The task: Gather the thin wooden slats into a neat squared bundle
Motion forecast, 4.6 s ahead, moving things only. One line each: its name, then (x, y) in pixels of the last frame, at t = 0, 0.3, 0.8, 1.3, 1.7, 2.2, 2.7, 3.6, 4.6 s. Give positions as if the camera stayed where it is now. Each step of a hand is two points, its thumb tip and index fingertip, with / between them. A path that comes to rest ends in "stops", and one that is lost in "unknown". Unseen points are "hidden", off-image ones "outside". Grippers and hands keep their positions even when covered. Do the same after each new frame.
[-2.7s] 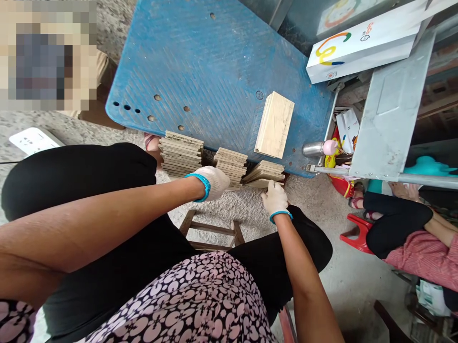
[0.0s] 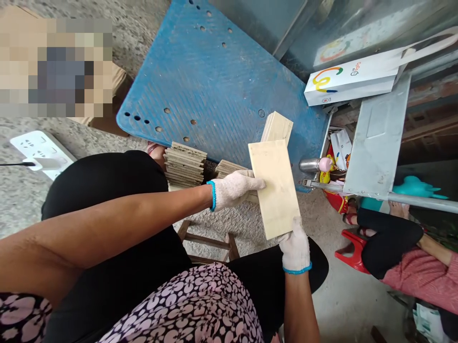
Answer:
thin pale wooden slat: (275, 188) (261, 179) (255, 177) (268, 160) (274, 138) (270, 137) (275, 138) stops
thin pale wooden slat: hidden hidden hidden hidden hidden hidden hidden (259, 192) (260, 203)
left hand: (267, 187)/(272, 182) (260, 180)/(261, 176) (252, 187)/(257, 183) (254, 195)/(255, 194) (240, 210)/(239, 205) (233, 214)/(234, 208) unknown
right hand: (294, 216)/(284, 210) (280, 207)/(288, 200) (235, 207)/(267, 185) (256, 177)/(282, 165) (265, 151)/(292, 147) (262, 149)/(288, 147) (277, 163)/(293, 160) (268, 195)/(269, 190) (266, 207)/(264, 206)

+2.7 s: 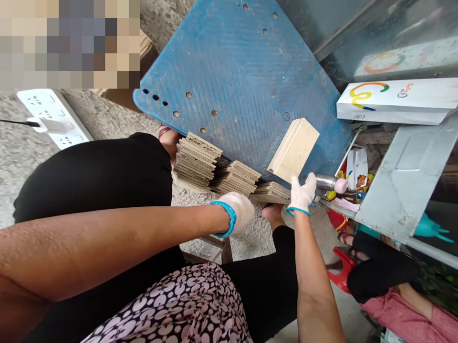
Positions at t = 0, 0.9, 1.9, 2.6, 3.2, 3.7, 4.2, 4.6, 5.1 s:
thin pale wooden slat: hidden (265, 198) (264, 211) (288, 212) (273, 184) (271, 184) (292, 170) (300, 155) (298, 152)
right hand: (293, 175)/(309, 174) (274, 204)/(276, 199) (270, 217)/(268, 214) (310, 243)/(298, 231) (294, 216)/(302, 207) (251, 202)/(288, 183) (279, 171)/(302, 167) (286, 153)/(309, 158) (284, 150)/(307, 155)

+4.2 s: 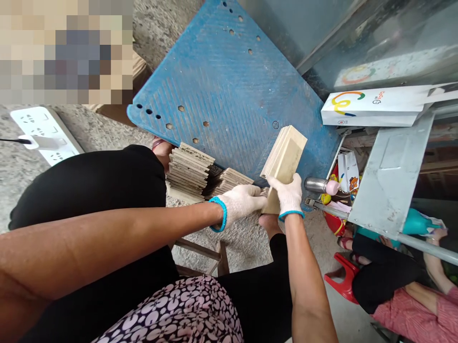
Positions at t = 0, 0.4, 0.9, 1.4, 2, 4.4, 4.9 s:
thin pale wooden slat: (284, 174) (291, 159) (288, 156) stops
left hand: (267, 205)/(263, 206) (259, 224)/(253, 227) (254, 226)/(248, 226) (256, 227)/(251, 225) (245, 235)/(242, 229) (252, 209)/(248, 209) (259, 205)/(261, 201)
right hand: (271, 176)/(293, 171) (277, 159)/(300, 162) (275, 156)/(298, 160) (293, 157)/(308, 163) (261, 200)/(289, 202) (283, 182)/(279, 179) (291, 177)/(277, 182)

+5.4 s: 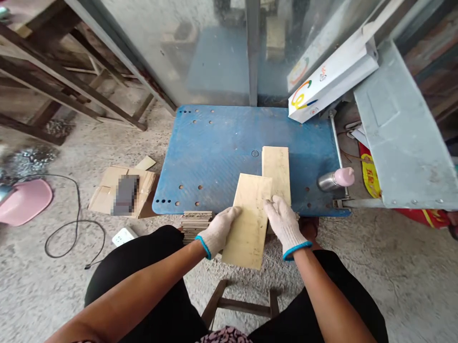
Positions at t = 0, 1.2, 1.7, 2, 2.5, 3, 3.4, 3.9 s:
thin pale wooden slat: (248, 220) hidden (274, 173) stops
right hand: (266, 200)/(267, 202) (265, 212)/(273, 214) (263, 215)/(271, 213) (262, 217)/(271, 218) (260, 221)/(269, 219) (258, 225)/(268, 223) (251, 256)/(260, 249) (261, 265)/(262, 263)

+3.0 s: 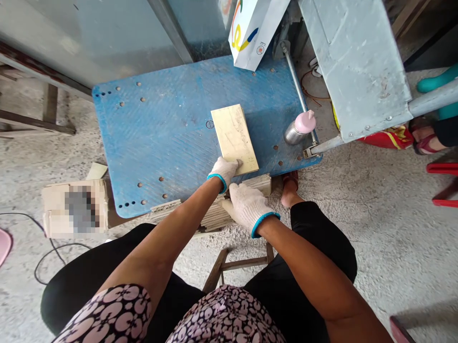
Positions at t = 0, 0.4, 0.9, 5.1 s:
left hand: (241, 162)/(232, 160) (232, 174)/(222, 167) (242, 200)/(244, 188) (207, 145)/(214, 148)
right hand: (220, 200)/(234, 195) (223, 230)/(234, 220) (237, 234)/(239, 232) (233, 186)/(247, 179)

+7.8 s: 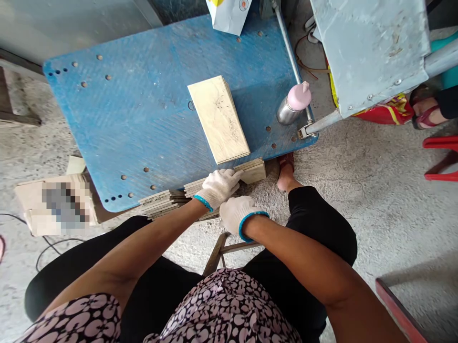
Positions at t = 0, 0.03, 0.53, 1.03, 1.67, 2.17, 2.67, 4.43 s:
thin pale wooden slat: (253, 174) (253, 174) (253, 174) (252, 174) (251, 179) (256, 187) (246, 182) (235, 129)
left hand: (237, 183)/(240, 173) (237, 183)/(240, 172) (237, 185)/(243, 172) (241, 188)/(243, 172) (243, 192)/(247, 177) (254, 196)/(255, 184) (240, 188)/(239, 190) (190, 215)/(194, 207)
right hand: (221, 222)/(226, 215) (221, 221)/(226, 215) (220, 216)/(228, 217) (226, 218)/(227, 215) (227, 222)/(227, 220) (231, 229)/(233, 226) (235, 220)/(242, 217) (211, 136)/(242, 111)

